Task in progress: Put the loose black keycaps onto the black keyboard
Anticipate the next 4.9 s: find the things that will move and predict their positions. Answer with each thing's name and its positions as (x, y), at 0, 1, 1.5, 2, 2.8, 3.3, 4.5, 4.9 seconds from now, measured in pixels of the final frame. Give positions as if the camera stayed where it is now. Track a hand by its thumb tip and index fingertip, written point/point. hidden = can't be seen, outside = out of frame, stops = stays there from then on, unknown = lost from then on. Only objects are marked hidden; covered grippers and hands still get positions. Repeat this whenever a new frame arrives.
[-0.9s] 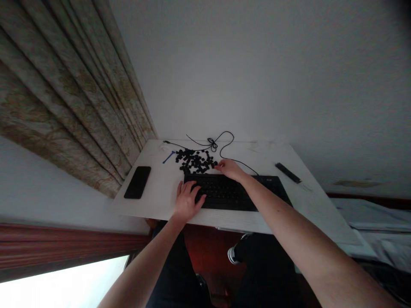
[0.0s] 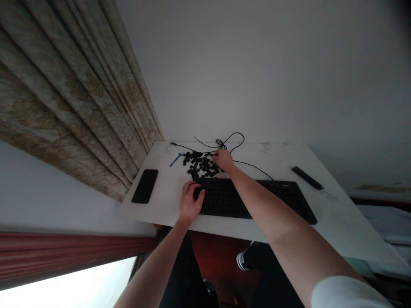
black keycap: (213, 155) (250, 203) (260, 208) (278, 188) (268, 186) stops
left hand: (202, 191)/(201, 189) (249, 206)/(251, 201) (258, 211)/(260, 207) (231, 205)/(234, 200) (218, 205)/(216, 196) (217, 204)/(214, 196) (205, 198)/(206, 194) (206, 198)/(207, 194)
right hand: (213, 157)/(213, 157) (254, 202)/(255, 205) (265, 211)/(259, 207) (276, 189)/(275, 191) (269, 187)/(268, 186) stops

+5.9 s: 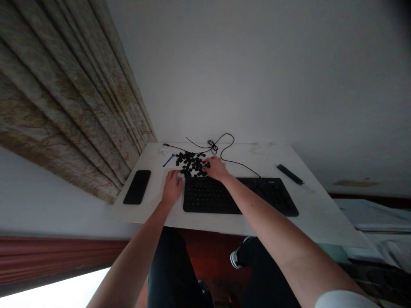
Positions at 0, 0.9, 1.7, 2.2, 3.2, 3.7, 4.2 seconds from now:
black keycap: hidden (189, 154) (227, 179) (244, 202) (251, 199) (251, 201) (254, 207)
left hand: (180, 178)/(182, 171) (183, 174)/(184, 169) (183, 175)/(184, 172) (245, 209)/(245, 201) (240, 199)/(247, 202) (243, 202)/(246, 202) (253, 213)/(253, 206)
right hand: (204, 167)/(204, 162) (188, 155)/(189, 156) (229, 181)/(228, 175) (248, 207)/(244, 200) (260, 211)/(256, 201) (259, 211)/(256, 205) (259, 210)/(252, 203)

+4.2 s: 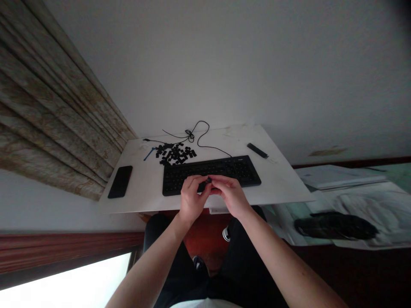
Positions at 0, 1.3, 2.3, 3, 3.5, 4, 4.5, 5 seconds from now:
black keycap: (209, 180) (229, 176) (230, 178) (230, 178) hidden hidden hidden hidden
left hand: (209, 185)/(209, 179) (206, 189)/(207, 183) (205, 188)/(206, 183) (206, 189)/(206, 183) (180, 184)/(181, 178) (165, 181)/(166, 175) stops
right hand: (212, 181)/(209, 177) (230, 178)/(229, 179) (229, 179)/(232, 176) (228, 179)/(231, 176) (230, 172)/(231, 172) (202, 159)/(202, 160) (187, 151)/(187, 151) (185, 152)/(185, 151)

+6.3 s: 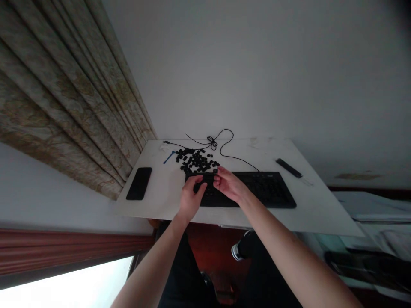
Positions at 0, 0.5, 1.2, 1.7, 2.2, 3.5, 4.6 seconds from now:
black keycap: (216, 171) (222, 184) (224, 193) (263, 178) (255, 178) stops
left hand: (204, 184)/(203, 178) (220, 189)/(222, 183) (225, 198)/(224, 196) (196, 193)/(196, 186) (198, 194)/(198, 186) stops
right hand: (217, 173)/(219, 169) (224, 186)/(223, 183) (226, 196)/(224, 192) (261, 180)/(260, 180) (255, 181)/(255, 181) (255, 182)/(260, 179) (257, 184)/(255, 181)

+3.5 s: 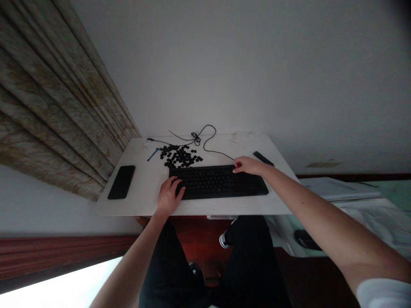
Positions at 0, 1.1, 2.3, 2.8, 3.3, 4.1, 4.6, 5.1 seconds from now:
black keycap: (234, 171) (235, 170) (249, 167) (244, 170) stops
right hand: (233, 173)/(238, 170) (235, 175)/(233, 172) (251, 169)/(248, 169) (244, 172)/(243, 172) stops

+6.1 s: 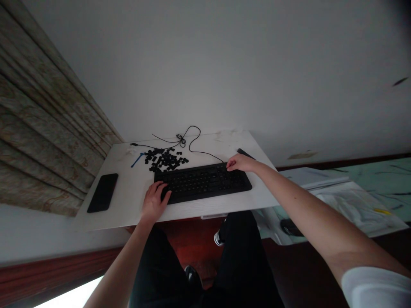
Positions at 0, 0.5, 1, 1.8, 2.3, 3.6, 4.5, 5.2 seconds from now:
right hand: (227, 172)/(227, 171) (227, 171)/(228, 171) (228, 171)/(231, 170) (229, 169)/(230, 170) (229, 170)/(231, 171) (226, 172)/(230, 170) (209, 160)/(212, 163) (182, 165)/(182, 160)

